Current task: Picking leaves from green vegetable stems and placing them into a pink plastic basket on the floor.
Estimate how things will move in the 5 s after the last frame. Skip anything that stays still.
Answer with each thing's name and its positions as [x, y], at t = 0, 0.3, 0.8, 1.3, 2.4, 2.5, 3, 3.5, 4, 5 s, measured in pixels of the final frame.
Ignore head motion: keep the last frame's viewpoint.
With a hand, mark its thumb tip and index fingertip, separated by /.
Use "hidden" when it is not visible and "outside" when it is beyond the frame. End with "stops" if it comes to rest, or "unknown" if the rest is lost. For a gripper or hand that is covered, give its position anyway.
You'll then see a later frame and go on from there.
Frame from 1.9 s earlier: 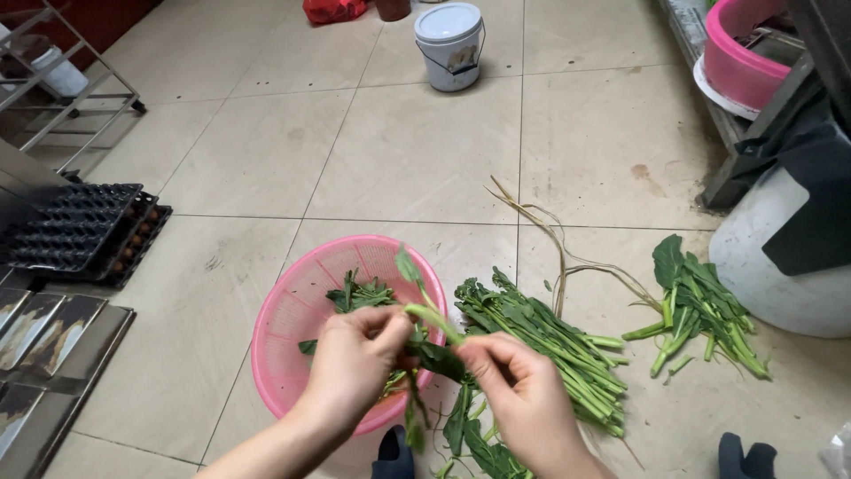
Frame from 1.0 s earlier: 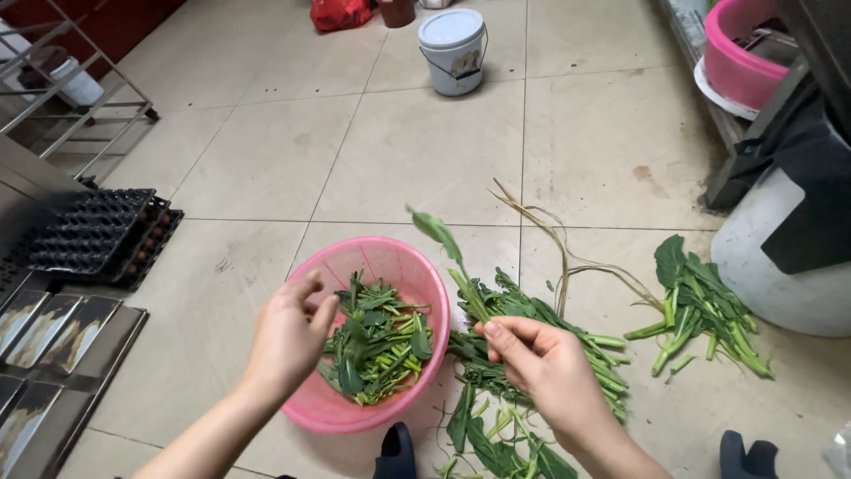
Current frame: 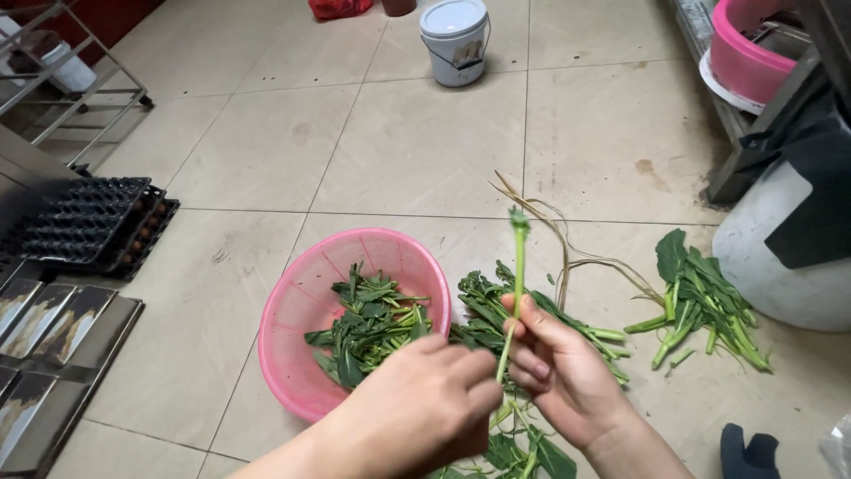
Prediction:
leafy green vegetable stalk: [519, 277] [541, 260] [482, 300] [468, 299] [470, 326] [469, 329] [376, 286] [393, 287] [445, 306] [479, 354]
left hand: [484, 418]/[477, 411] [475, 475]/[462, 444] [475, 318]/[477, 292] [459, 327]/[461, 315] [479, 355]/[482, 351] [468, 341]/[475, 341] [364, 268]/[376, 270] [381, 281]/[386, 273] [429, 300]/[402, 266] [466, 357]/[478, 350]
right hand: [525, 300]/[504, 302] [548, 287]/[521, 290] [495, 331]/[482, 352] [496, 332]/[478, 321] [494, 348]/[487, 353] [491, 349]/[483, 348] [501, 396]/[492, 398] [482, 345]/[471, 333] [481, 337]/[474, 326] [491, 357]/[478, 384]

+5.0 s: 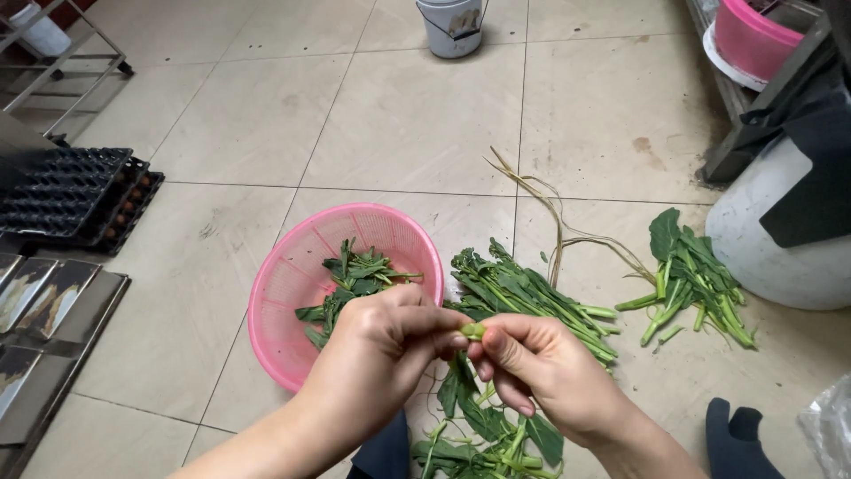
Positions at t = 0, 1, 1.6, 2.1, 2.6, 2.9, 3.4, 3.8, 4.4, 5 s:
leafy green vegetable stalk: [472, 331] [460, 310] [451, 330] [475, 348] hidden hidden hidden hidden hidden hidden
green vegetable stalk with narrow leaf: hidden hidden hidden hidden hidden hidden [545, 329] [472, 273] [424, 281] [451, 263]
left hand: [459, 334]/[471, 327] [454, 317]/[464, 326] [450, 308]/[455, 320] [328, 241]/[340, 243] [353, 278]/[371, 259] [377, 405]/[396, 359] [372, 380]/[379, 342] [385, 276]/[394, 269] [345, 287]/[373, 264] [378, 271]/[383, 258]
right hand: [484, 334]/[470, 361] [482, 313]/[488, 338] [460, 335]/[475, 361] [476, 352]/[503, 382] [548, 312]/[581, 340] [613, 329]/[604, 329] [569, 351]/[576, 349] [546, 296]/[541, 290] [516, 303]/[507, 290] [551, 278]/[548, 260]

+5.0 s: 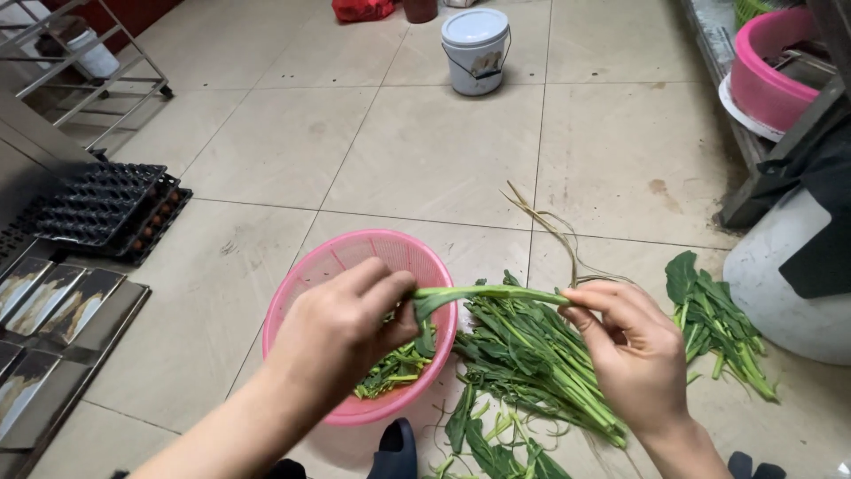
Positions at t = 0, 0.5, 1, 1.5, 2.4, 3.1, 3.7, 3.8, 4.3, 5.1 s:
green vegetable stalk with narrow leaf: [472, 293] [403, 307] [399, 311] [429, 305] [542, 259] [438, 298] [584, 249] [595, 241] [492, 266] [487, 320]
left hand: [404, 297]/[409, 284] [366, 254]/[384, 258] [348, 244]/[359, 250] [247, 233]/[257, 222] [294, 256]/[275, 226] [388, 252]/[391, 249] [482, 429]/[462, 432] [493, 457]/[468, 454] [463, 320]/[487, 302] [428, 298]/[428, 293]
right hand: [569, 313]/[566, 295] [440, 400]/[438, 384] [439, 396]/[431, 388] [472, 373]/[462, 367] [547, 317]/[528, 307] [486, 374]/[474, 361] [585, 305]/[561, 296] [595, 298]/[570, 288] [533, 338]/[510, 330] [519, 357]/[497, 351]

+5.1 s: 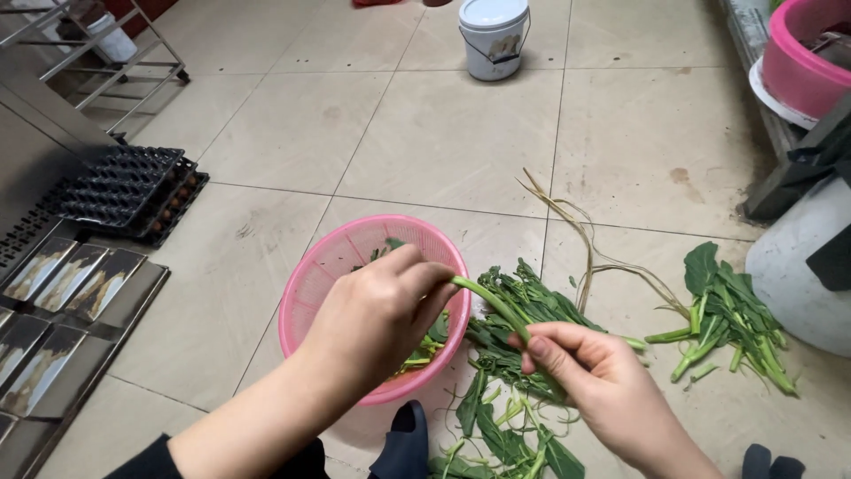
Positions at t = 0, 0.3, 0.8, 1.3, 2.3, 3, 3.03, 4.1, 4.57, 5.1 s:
green vegetable stalk with narrow leaf: [503, 309] [477, 311] [472, 325] [481, 316] [544, 301] [534, 305] [532, 308] [507, 317] [542, 331] [501, 326]
left hand: [444, 285]/[444, 280] [469, 285]/[474, 288] [452, 281]/[463, 283] [317, 235]/[317, 232] [518, 345]/[500, 352] [487, 300]/[503, 283] [489, 292]/[498, 271] [463, 317]/[466, 307] [518, 361]/[518, 357] [493, 311]/[492, 329]
right hand: [534, 346]/[512, 340] [483, 373]/[469, 370] [484, 370]/[476, 368] [510, 359]/[496, 355] [547, 328]/[524, 326] [548, 330]/[519, 338] [545, 332]/[517, 340] [528, 340]/[521, 327] [569, 326]/[554, 318] [520, 348]/[512, 335]

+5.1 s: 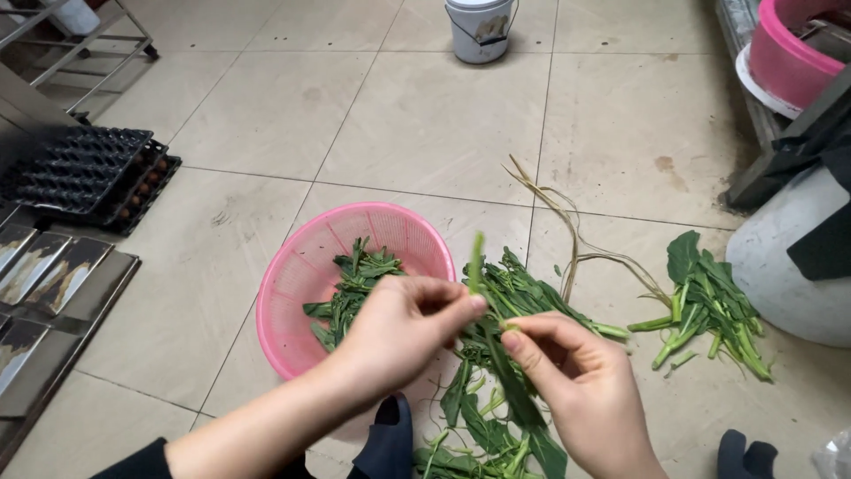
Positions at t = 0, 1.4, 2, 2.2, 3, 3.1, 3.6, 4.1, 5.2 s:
green vegetable stalk with narrow leaf: [492, 319] [504, 321] [504, 326] [466, 309] [496, 336] [498, 344] [505, 347] [491, 317] hidden
left hand: [484, 304]/[483, 323] [455, 322]/[471, 308] [498, 338]/[505, 347] [447, 289]/[462, 291] [462, 348]/[488, 326] [459, 353]/[486, 331] [475, 351]/[487, 330] [484, 323]/[498, 325] [359, 332]/[354, 284]
right hand: [511, 342]/[504, 329] [540, 336]/[523, 335] [536, 339]/[521, 343] [583, 332]/[564, 342] [527, 343]/[504, 335] [523, 348]/[503, 345] [529, 352]/[524, 358] [528, 334]/[521, 337] [613, 317]/[618, 335]

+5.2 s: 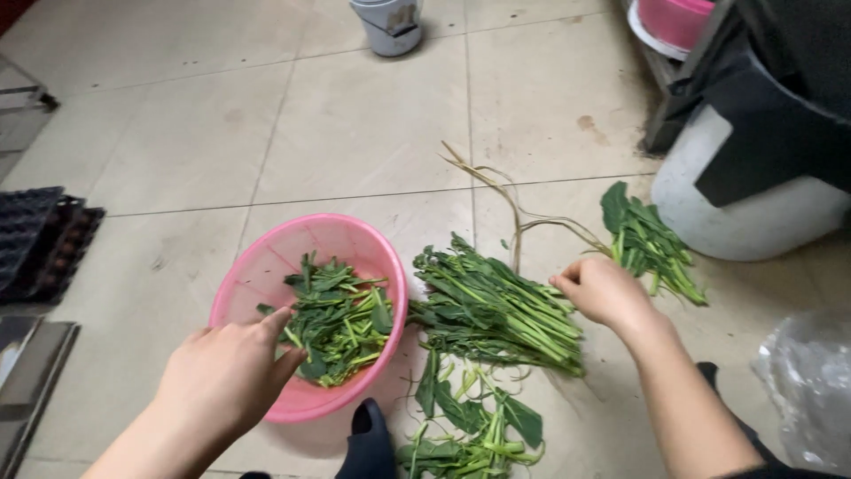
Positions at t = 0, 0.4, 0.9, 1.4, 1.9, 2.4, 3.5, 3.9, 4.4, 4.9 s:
green vegetable stalk with broad leaves: hidden hidden [493, 327] [481, 248] [359, 197] [414, 244] [320, 289] [319, 282] [404, 237] [379, 265]
left hand: [301, 354]/[289, 306] [317, 370]/[303, 309] [335, 380]/[329, 321] [316, 368]/[318, 319] [226, 254]/[225, 228] [274, 244]/[284, 214] [221, 251]/[234, 265] [191, 240]/[198, 232] [103, 270]/[103, 267] [249, 251]/[254, 231]
right hand: [551, 282]/[559, 297] [557, 358]/[533, 339] [518, 371]/[526, 354] [507, 260]/[505, 272] [475, 252]/[464, 255] [546, 263]/[530, 270] [405, 332]/[399, 342] [413, 327]/[404, 331] [484, 280]/[474, 284] [472, 298]/[464, 304]

